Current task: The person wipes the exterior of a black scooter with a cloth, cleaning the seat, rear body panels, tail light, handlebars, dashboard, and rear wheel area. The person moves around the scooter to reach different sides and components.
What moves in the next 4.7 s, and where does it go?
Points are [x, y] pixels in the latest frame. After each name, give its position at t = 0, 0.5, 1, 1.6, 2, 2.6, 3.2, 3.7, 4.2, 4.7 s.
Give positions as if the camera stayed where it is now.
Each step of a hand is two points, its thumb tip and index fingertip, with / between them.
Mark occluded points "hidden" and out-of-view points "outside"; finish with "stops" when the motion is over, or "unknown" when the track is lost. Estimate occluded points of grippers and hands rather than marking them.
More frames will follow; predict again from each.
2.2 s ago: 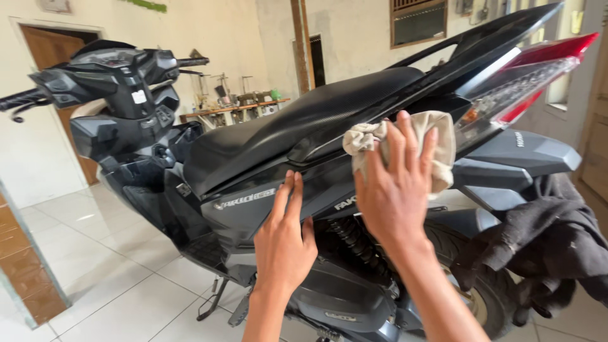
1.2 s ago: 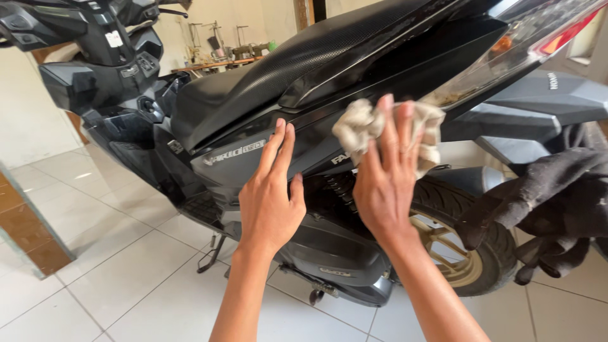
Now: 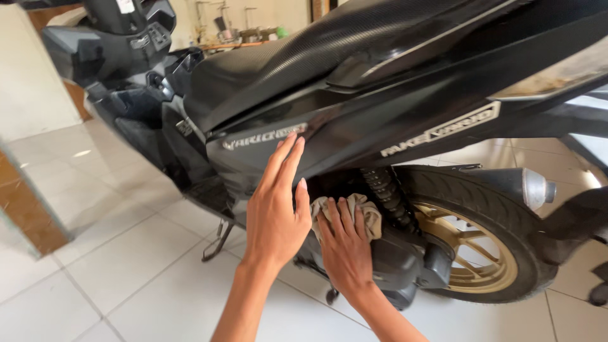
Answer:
beige wiping cloth: [348, 217] [336, 200] [337, 204] [342, 214] [350, 222] [321, 202] [370, 235] [337, 219] [359, 239] [343, 222]
left hand: [300, 184]/[298, 141] [266, 175]/[262, 140] [272, 180]/[277, 159] [274, 201]/[284, 188] [282, 204]/[290, 193] [282, 205]/[291, 194] [312, 216]/[320, 209] [306, 223]/[315, 212] [307, 224]/[315, 215] [295, 223]/[304, 215]
right hand: [326, 237]/[323, 213] [315, 209]/[321, 191] [310, 222]/[309, 192] [314, 235]/[318, 206] [322, 236]/[329, 209] [297, 228]/[296, 216] [343, 251]/[345, 223] [305, 238]/[305, 228] [335, 257]/[328, 231] [319, 245]/[315, 220]

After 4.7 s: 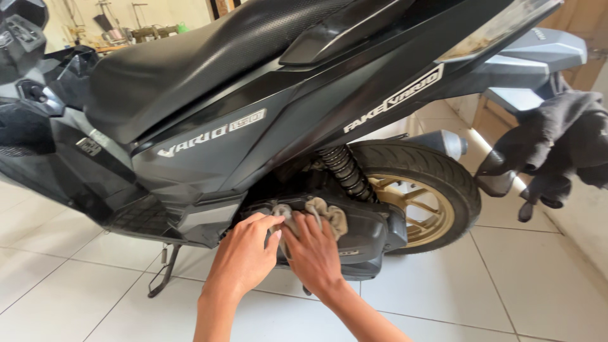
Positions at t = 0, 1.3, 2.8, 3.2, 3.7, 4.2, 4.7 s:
beige wiping cloth: [313, 219] [281, 215] [252, 213] [208, 176] outside outside outside
black scooter: [223, 138] [223, 138] [223, 138] [223, 138] [223, 138] [73, 62] [116, 135]
left hand: [276, 232]/[280, 222] [255, 261]/[257, 209] [258, 260]/[231, 199] [208, 204]/[192, 140] outside unknown
right hand: [294, 248]/[285, 224] [272, 250]/[261, 227] [246, 243]/[228, 221] [200, 193]/[183, 158] outside outside outside

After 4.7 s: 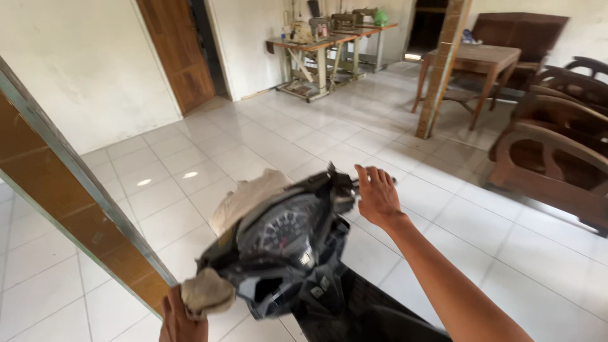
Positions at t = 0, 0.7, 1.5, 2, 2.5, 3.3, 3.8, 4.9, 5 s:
beige wiping cloth: [207, 293] [200, 327] [196, 276] [205, 215] [215, 196] [225, 181] [224, 165] [208, 190] [203, 189]
black scooter: [333, 290] [331, 300] [344, 312] [353, 306] [351, 302] [343, 297] [342, 287] [305, 245] [302, 243]
left hand: [201, 306]/[184, 282] [217, 295]/[196, 284] [196, 291]/[170, 264] [199, 226]/[189, 208] [210, 202]/[201, 189] [211, 190]/[209, 171] [212, 168]/[209, 159] [202, 198]/[186, 184] [201, 200]/[184, 186]
right hand: [365, 200]/[358, 167] [368, 206]/[367, 208] [378, 221]/[379, 216] [384, 231]/[387, 228] [380, 228]/[390, 232] [372, 213]/[381, 216] [366, 206]/[374, 209] [336, 141]/[336, 135] [331, 136]/[330, 128]

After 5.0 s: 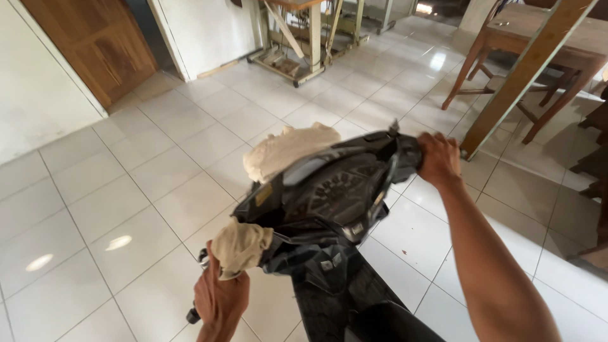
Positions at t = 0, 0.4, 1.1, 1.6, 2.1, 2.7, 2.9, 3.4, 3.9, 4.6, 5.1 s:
beige wiping cloth: [239, 247] [203, 256] [195, 249] [163, 240] [187, 125] [174, 142] [184, 129] [187, 124] [275, 173] [328, 226] [337, 226]
black scooter: [347, 280] [315, 257] [280, 227] [254, 221] [233, 220] [238, 222] [243, 227] [246, 216] [279, 225] [302, 241] [299, 251]
left hand: [238, 266]/[210, 244] [205, 259]/[176, 247] [199, 251]/[175, 247] [193, 245]/[178, 245] [191, 234]/[150, 244] [179, 242]/[154, 242] [165, 256]/[149, 249] [121, 225]/[111, 213] [153, 205]/[143, 192] [162, 213]/[148, 204] [184, 204]/[172, 191]
right hand: [415, 158]/[415, 147] [354, 127]/[350, 122] [302, 95]/[286, 72] [149, 243]/[130, 229] [191, 143]/[187, 130] [187, 158]/[178, 147] [187, 148]/[182, 134] [194, 139]/[188, 127] [277, 188]/[274, 177] [322, 237]/[330, 224] [331, 240]/[340, 228]

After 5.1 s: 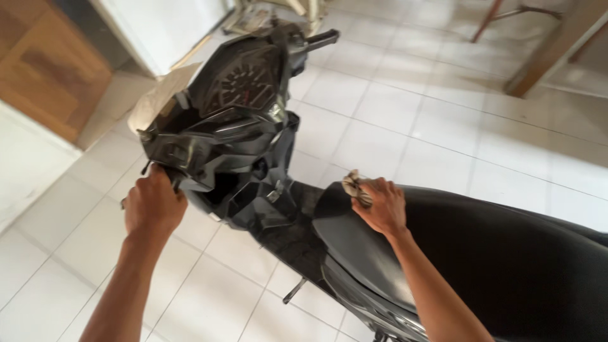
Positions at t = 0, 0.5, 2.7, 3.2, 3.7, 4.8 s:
beige wiping cloth: [358, 187] [361, 188] [401, 212] [417, 231] [429, 219] [444, 196]
black scooter: [323, 223] [340, 222] [392, 242] [404, 258] [415, 252] [433, 253]
left hand: [178, 195]/[160, 182] [182, 208]/[161, 195] unknown
right hand: [355, 203]/[362, 189] [361, 202]/[367, 191] [400, 227]/[403, 212] [416, 243]/[418, 228] [430, 235]/[431, 215] [447, 208]/[449, 190]

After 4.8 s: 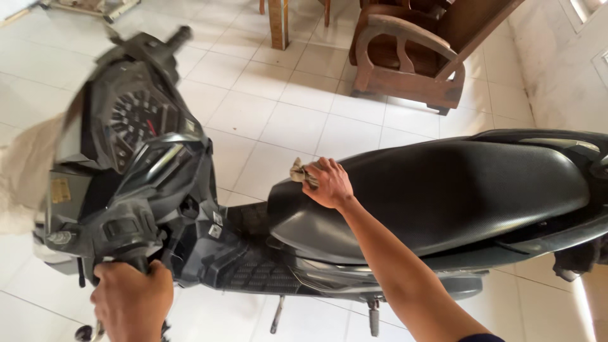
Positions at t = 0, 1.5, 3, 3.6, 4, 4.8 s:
black scooter: [290, 223] [282, 223] [288, 216] [269, 207] [270, 215] [283, 211]
left hand: [151, 265]/[114, 277] [139, 260]/[122, 267] [44, 201]/[19, 199] [33, 213]/[10, 220] [70, 235]/[52, 240] [88, 286]/[75, 285]
right hand: [305, 183]/[306, 167] [315, 184]/[320, 170] [308, 188]/[313, 172] [302, 178]/[306, 165] [298, 182]/[304, 168] [299, 191]/[302, 177]

